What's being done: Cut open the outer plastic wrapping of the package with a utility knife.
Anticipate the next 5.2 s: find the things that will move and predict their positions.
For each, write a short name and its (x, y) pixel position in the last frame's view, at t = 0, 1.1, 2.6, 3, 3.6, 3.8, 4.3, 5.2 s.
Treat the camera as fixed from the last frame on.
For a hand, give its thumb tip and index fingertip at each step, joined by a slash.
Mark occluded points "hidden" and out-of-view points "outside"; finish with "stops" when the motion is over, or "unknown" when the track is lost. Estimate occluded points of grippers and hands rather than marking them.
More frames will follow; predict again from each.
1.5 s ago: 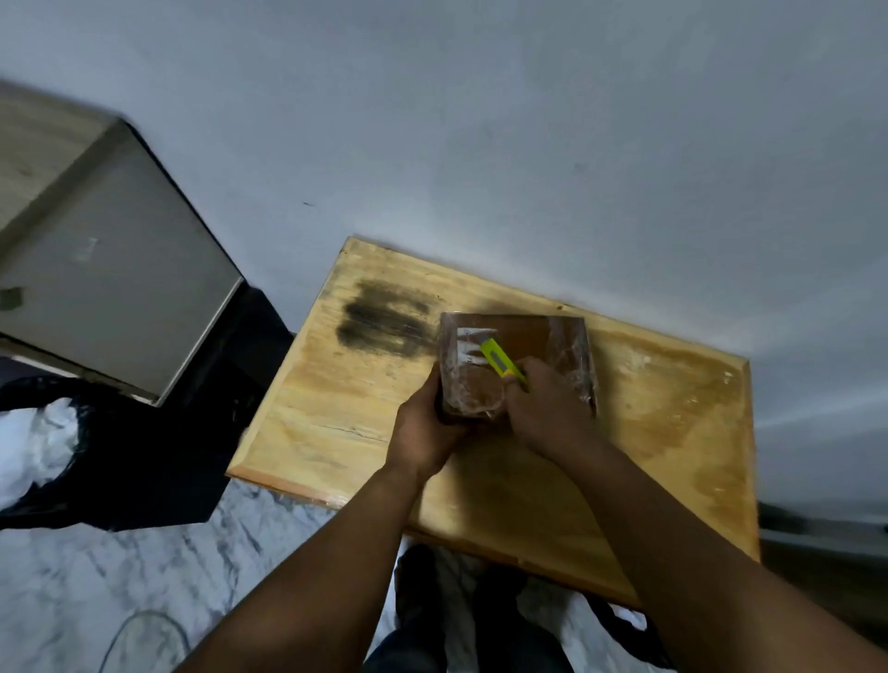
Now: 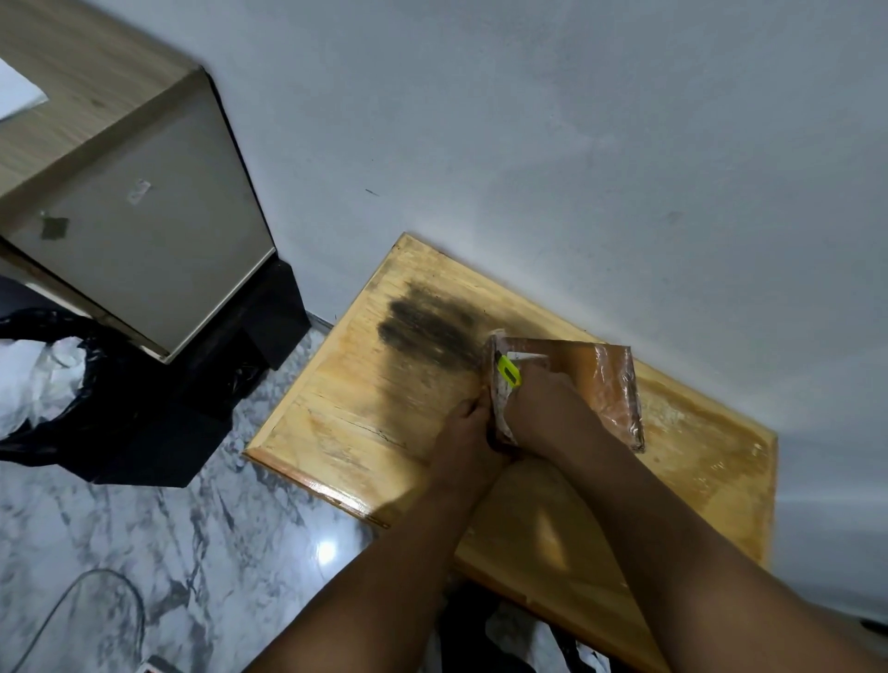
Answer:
yellow-green utility knife: (512, 376) (520, 410) (516, 418) (519, 426) (522, 450) (526, 450) (529, 451) (662, 432)
left hand: (523, 445)/(500, 399) (518, 436)/(492, 395) (519, 438)/(490, 390) (520, 440)/(491, 392) (521, 439)/(487, 384) (520, 438)/(485, 383) (521, 444)/(487, 387) (513, 419)/(523, 386)
right hand: (513, 395)/(522, 380) (520, 423)/(517, 394) (514, 430)/(513, 395) (521, 444)/(514, 411) (529, 463)/(524, 467) (534, 463)/(533, 471) (534, 464)/(529, 469) (652, 443)/(651, 432)

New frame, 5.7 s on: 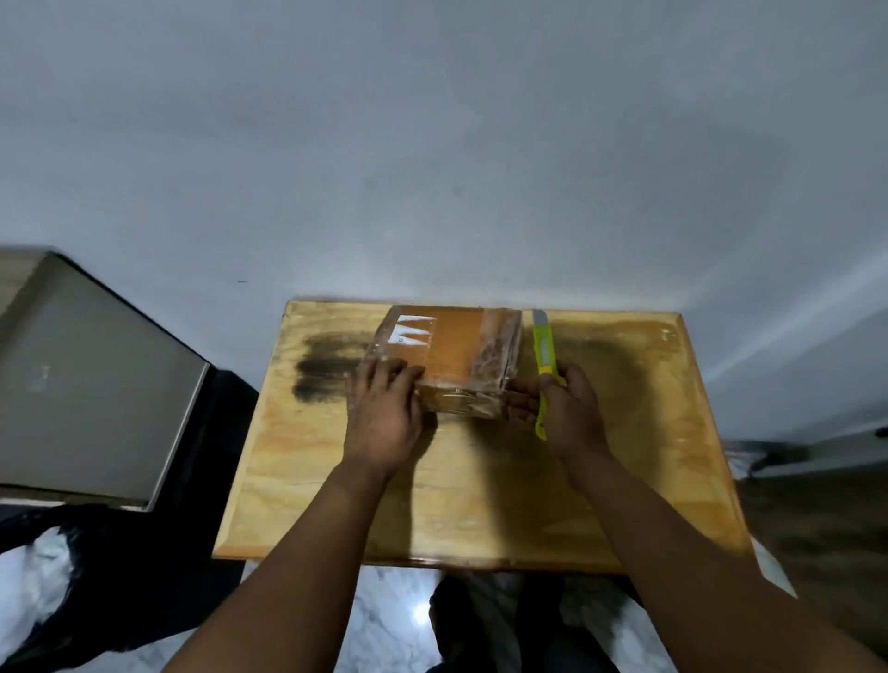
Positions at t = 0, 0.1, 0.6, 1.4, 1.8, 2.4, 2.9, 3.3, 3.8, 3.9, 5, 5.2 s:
brown package wrapped in clear plastic: (447, 359) (439, 361) (440, 377) (440, 383) (440, 381) (436, 384) (449, 355) (433, 348) (424, 336) (425, 336) stops
yellow-green utility knife: (545, 370) (537, 379) (531, 432) (546, 413) (546, 427) (540, 414) (530, 389) (502, 379) (475, 383) (475, 383) (483, 376) (487, 374)
left hand: (415, 393)/(418, 374) (437, 407)/(432, 383) (464, 442)/(445, 398) (453, 441)/(435, 413) (498, 448)/(451, 384) (435, 446)/(435, 386) (422, 404)/(436, 351) (421, 386)/(405, 321) (410, 376)/(396, 313) (411, 376)/(398, 313) (418, 375)/(405, 311) (420, 373)/(408, 313)
right hand: (545, 374)/(536, 367) (535, 384)/(527, 375) (529, 438)/(520, 429) (547, 425)/(544, 408) (547, 444)/(546, 426) (538, 429)/(532, 415) (525, 395)/(519, 385) (496, 385)/(493, 374) (485, 406)/(472, 382) (484, 407)/(473, 380) (489, 401)/(476, 368) (492, 399)/(480, 363)

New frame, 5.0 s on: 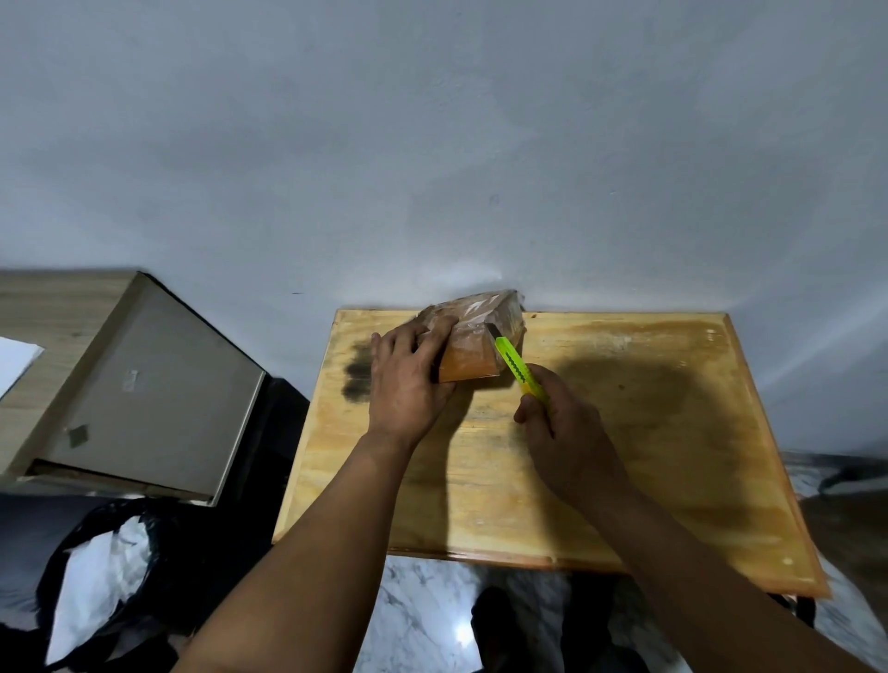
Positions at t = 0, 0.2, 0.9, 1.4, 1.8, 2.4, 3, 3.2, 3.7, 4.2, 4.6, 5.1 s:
brown package wrapped in clear plastic: (469, 334) (470, 334) (465, 327) (464, 322) (466, 319) (465, 319) (464, 319) (464, 320) (465, 333) (461, 342) (461, 350) (452, 372)
yellow-green utility knife: (520, 370) (524, 369) (524, 382) (531, 392) (529, 376) (527, 376) (527, 379) (530, 377) (540, 377) (540, 381) (547, 389) (565, 416)
left hand: (457, 373)/(445, 313) (459, 372)/(447, 315) (452, 364)/(442, 309) (446, 360)/(438, 301) (447, 357)/(437, 299) (443, 363)/(434, 301) (444, 363)/(432, 303) (446, 363)/(434, 303) (452, 381)/(455, 324) (455, 384)/(465, 339) (454, 393)/(466, 355) (451, 434)/(452, 410)
right hand: (526, 395)/(513, 364) (529, 393)/(517, 358) (531, 404)/(524, 367) (539, 411)/(532, 375) (535, 396)/(524, 365) (532, 393)/(522, 359) (533, 393)/(522, 364) (537, 391)/(524, 364) (551, 387)/(536, 383) (548, 392)/(535, 382) (555, 396)/(544, 394) (573, 428)/(558, 410)

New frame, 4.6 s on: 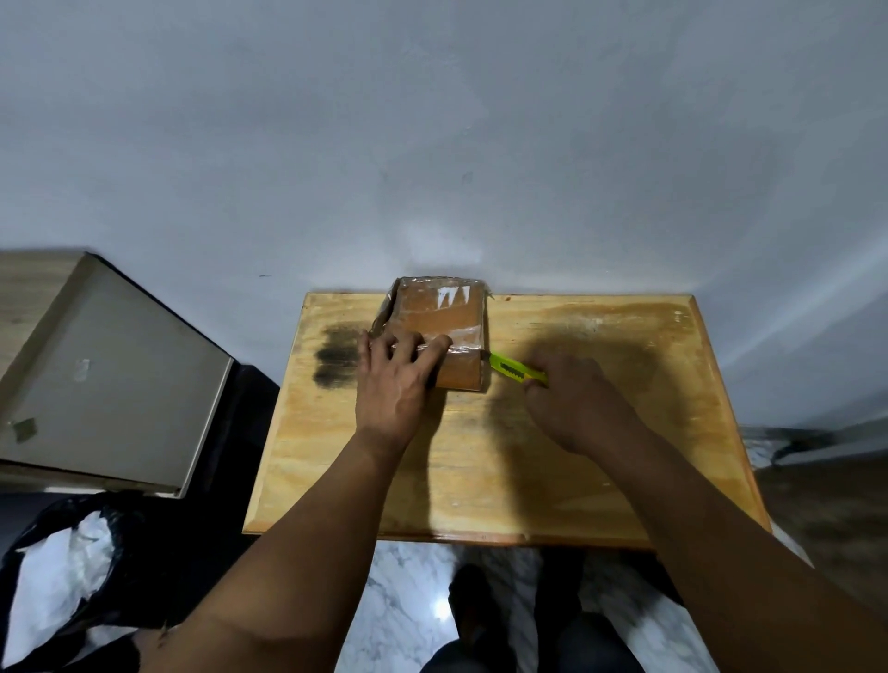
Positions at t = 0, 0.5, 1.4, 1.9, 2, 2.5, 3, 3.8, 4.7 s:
brown package wrapped in clear plastic: (434, 333) (426, 355) (459, 362) (462, 365) (459, 359) (427, 333) (421, 322) (426, 334) (431, 327)
yellow-green utility knife: (520, 370) (539, 397) (567, 319) (556, 322) (556, 319) (531, 307) (508, 313) (517, 331) (528, 337)
left hand: (428, 377)/(439, 338) (425, 418)/(426, 393) (474, 371)/(447, 300) (467, 366)/(480, 323) (463, 355)/(482, 308) (460, 363)/(458, 295) (429, 355)/(426, 287) (444, 359)/(467, 294) (456, 349)/(467, 276)
right hand: (528, 378)/(517, 376) (546, 408)/(531, 391) (562, 331)/(556, 332) (548, 328)/(537, 330) (546, 325)/(535, 326) (522, 313)/(509, 312) (506, 334)/(495, 318) (517, 355)/(506, 342) (532, 363)/(522, 344)

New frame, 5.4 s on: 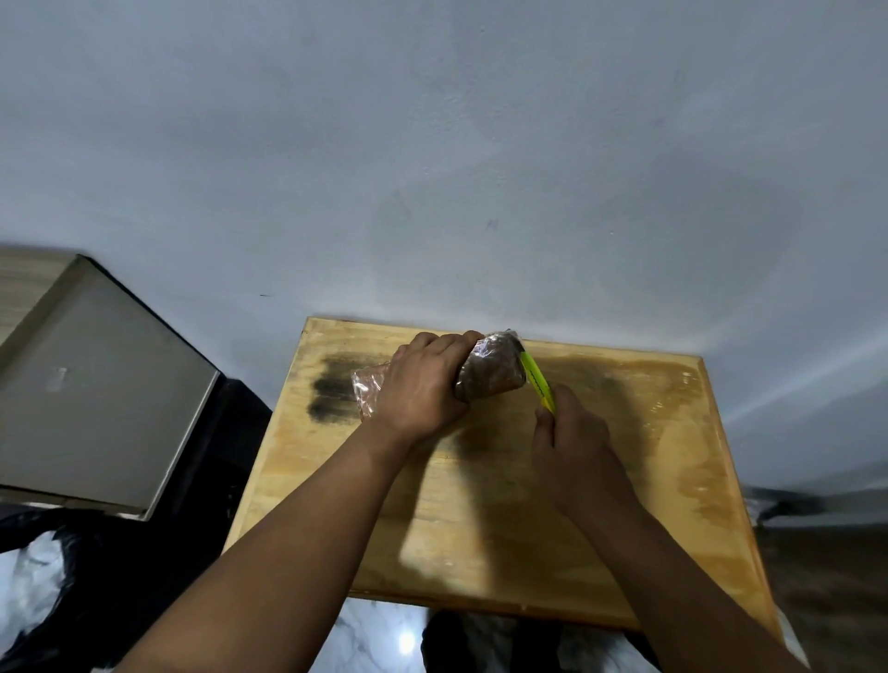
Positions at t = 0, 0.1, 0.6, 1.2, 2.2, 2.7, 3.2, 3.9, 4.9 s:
brown package wrapped in clear plastic: (441, 376) (442, 379) (430, 374) (423, 374) (428, 381) (433, 385) (431, 399) (462, 427) (479, 425)
yellow-green utility knife: (538, 384) (537, 385) (526, 417) (530, 429) (529, 403) (531, 430) (546, 419) (557, 447) (578, 420)
left hand: (459, 401)/(474, 335) (461, 402)/(473, 337) (467, 404)/(467, 338) (460, 404)/(454, 342) (464, 416)/(459, 352) (475, 411)/(469, 350) (471, 439)/(475, 398) (483, 487)/(500, 463) (417, 411)/(406, 381)
right hand: (541, 408)/(537, 394) (538, 409)/(533, 392) (530, 442)/(528, 431) (534, 447)/(534, 444) (528, 425)/(528, 413) (531, 454)/(533, 446) (536, 432)/(533, 438) (561, 454)/(560, 448) (530, 426)/(581, 415)

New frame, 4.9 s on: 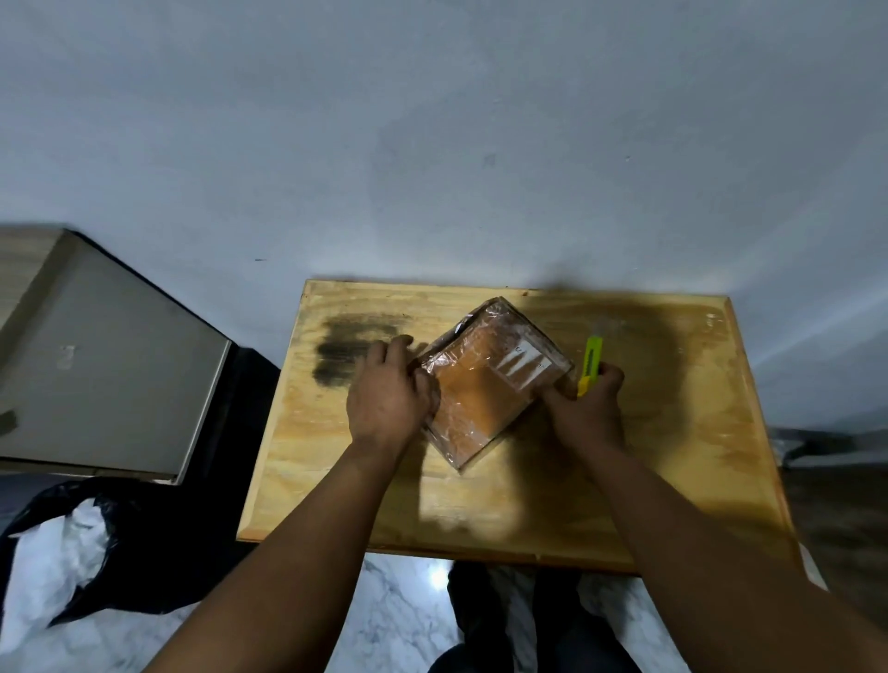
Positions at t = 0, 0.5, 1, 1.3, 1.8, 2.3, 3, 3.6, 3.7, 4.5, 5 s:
brown package wrapped in clear plastic: (486, 382) (490, 394) (501, 387) (510, 386) (513, 370) (525, 337) (522, 306) (496, 310) (493, 308) (487, 306) (485, 303)
yellow-green utility knife: (590, 370) (592, 369) (596, 378) (602, 370) (596, 346) (641, 304) (583, 361) (582, 351) (579, 350) (570, 363) (569, 360)
left hand: (420, 370)/(407, 340) (410, 388)/(415, 400) (434, 409)/(425, 421) (447, 427)/(443, 417) (444, 423)/(458, 413) (500, 376)/(505, 365) (529, 315)/(529, 321) (533, 316)/(536, 323) (529, 313)/(533, 322) (521, 319)/(522, 333) (523, 314)/(518, 329)
right hand: (538, 379)/(593, 366) (542, 387)/(594, 366) (534, 397)/(601, 377) (551, 393)/(605, 366) (552, 375)/(598, 339) (624, 318)/(642, 301) (581, 382)/(581, 371) (584, 367)/(581, 351) (582, 365)/(579, 350) (571, 377)/(569, 365) (570, 378)/(567, 378)

